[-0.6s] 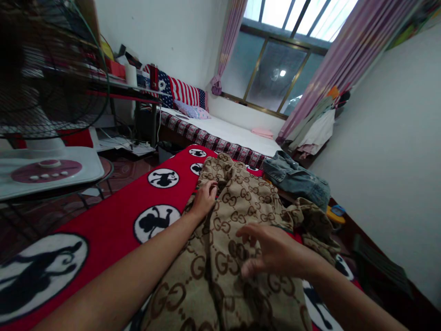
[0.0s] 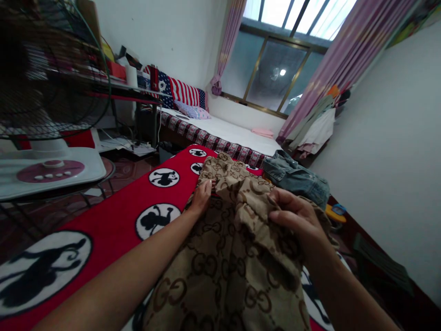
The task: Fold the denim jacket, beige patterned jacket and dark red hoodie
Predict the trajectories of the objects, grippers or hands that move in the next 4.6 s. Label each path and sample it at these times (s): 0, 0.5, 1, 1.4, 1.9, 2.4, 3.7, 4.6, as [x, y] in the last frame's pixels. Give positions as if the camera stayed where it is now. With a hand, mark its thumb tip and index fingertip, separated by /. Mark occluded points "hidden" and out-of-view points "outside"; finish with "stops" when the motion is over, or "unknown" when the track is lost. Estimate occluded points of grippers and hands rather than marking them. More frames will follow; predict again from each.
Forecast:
beige patterned jacket: [238, 221] [237, 216] [239, 216] [238, 216] [237, 216] [239, 215] [239, 216] [229, 216]
left hand: [210, 181]/[216, 182] [210, 179]/[209, 177] [221, 175]/[226, 170] [221, 169]/[217, 163] [237, 189]/[237, 182] [231, 202]/[232, 190] [218, 180]/[215, 173] [213, 188]/[213, 186]
right hand: [267, 212]/[269, 213] [202, 232]/[203, 210] [205, 230]/[205, 212] [208, 227]/[212, 207] [211, 223]/[212, 207] [300, 208]/[315, 204] [333, 199]/[343, 187] [260, 254]/[253, 236]

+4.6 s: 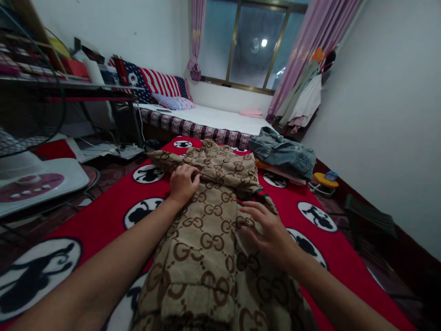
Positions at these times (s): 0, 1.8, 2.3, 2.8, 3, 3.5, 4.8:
beige patterned jacket: [215, 198] [214, 205] [212, 205] [215, 207] [216, 205] [213, 198] [207, 191]
left hand: [198, 175]/[198, 173] [191, 267]/[206, 254] outside/[200, 315] [229, 281]/[236, 266] [254, 246]/[259, 225] [230, 204]/[242, 191] [241, 209]/[243, 194]
right hand: [245, 225]/[238, 211] [232, 248]/[225, 252] [262, 227]/[266, 213] [276, 270]/[290, 278] [300, 267]/[316, 279] [294, 258]/[302, 261] [221, 286]/[211, 287]

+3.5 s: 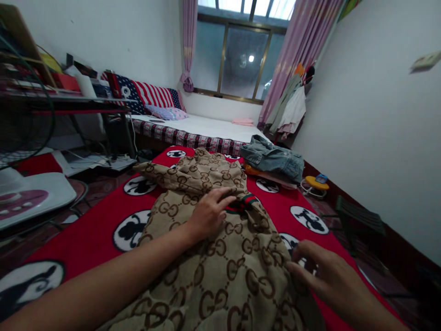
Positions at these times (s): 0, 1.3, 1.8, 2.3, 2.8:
beige patterned jacket: [207, 207] [199, 200] stops
left hand: [223, 212]/[235, 198] [235, 216]/[236, 201] [234, 218]/[233, 207] stops
right hand: [287, 264]/[295, 265] [216, 299]/[205, 301] [243, 169]/[240, 167] [237, 165]/[236, 167] [225, 165]/[231, 160]

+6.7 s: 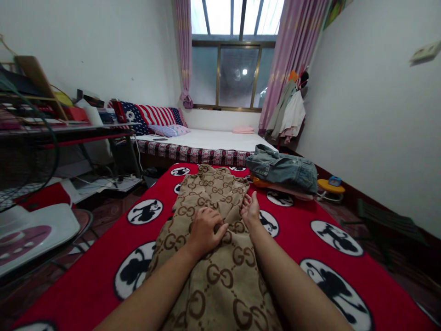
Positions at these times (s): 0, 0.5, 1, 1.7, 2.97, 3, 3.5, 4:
beige patterned jacket: [212, 221] [215, 219] [212, 222] [210, 231] [207, 232] [207, 232] [205, 234] [209, 178]
left hand: [228, 225]/[223, 229] [210, 207]/[209, 200] [201, 202]/[203, 200] [198, 206]/[202, 204] [202, 244]/[216, 237] [200, 244]/[214, 238] [134, 318]/[183, 289] [179, 173]/[178, 165]
right hand: [257, 189]/[239, 191] [247, 170]/[246, 171] [232, 180]/[232, 177] [213, 267]/[201, 251] [252, 251]/[242, 248] [253, 254]/[242, 250] [257, 317]/[229, 286] [236, 177]/[236, 172]

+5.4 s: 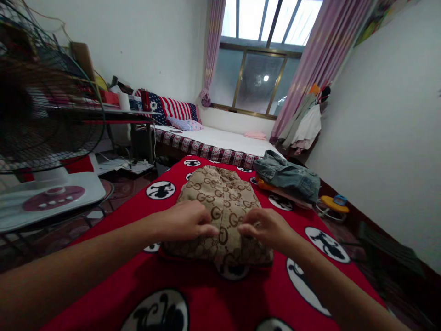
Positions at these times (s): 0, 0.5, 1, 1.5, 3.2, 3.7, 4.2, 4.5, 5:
beige patterned jacket: [218, 210] [217, 211] [214, 212] [217, 213] [229, 220] [217, 218] [228, 229] [224, 230] [239, 209]
left hand: [218, 235]/[204, 237] [220, 208]/[217, 197] [217, 204]/[216, 196] [212, 199]/[206, 190] [221, 223]/[221, 193] [206, 198]/[199, 192] [232, 200]/[233, 199] [237, 213]/[234, 201] [196, 224]/[205, 196]
right hand: [238, 230]/[243, 230] [220, 209]/[221, 199] [251, 201]/[247, 196] [250, 211]/[253, 215] unknown

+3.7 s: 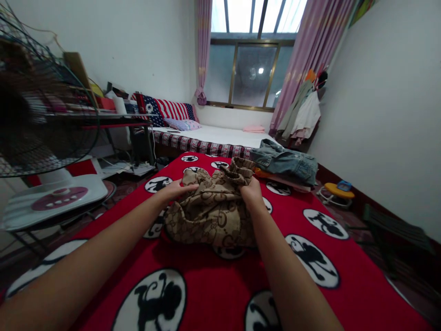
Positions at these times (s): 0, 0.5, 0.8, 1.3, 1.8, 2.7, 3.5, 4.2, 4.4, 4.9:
beige patterned jacket: [214, 204] [220, 209] [216, 210] [231, 191] [255, 147] [227, 184] stops
left hand: [201, 185]/[195, 182] [224, 183]/[226, 183] [229, 195]/[226, 185] [187, 204]/[197, 181] [217, 164]/[223, 151] [229, 200]/[230, 191] [229, 199]/[229, 191] [229, 199]/[229, 191] [229, 199]/[229, 191] [218, 182]/[220, 177]

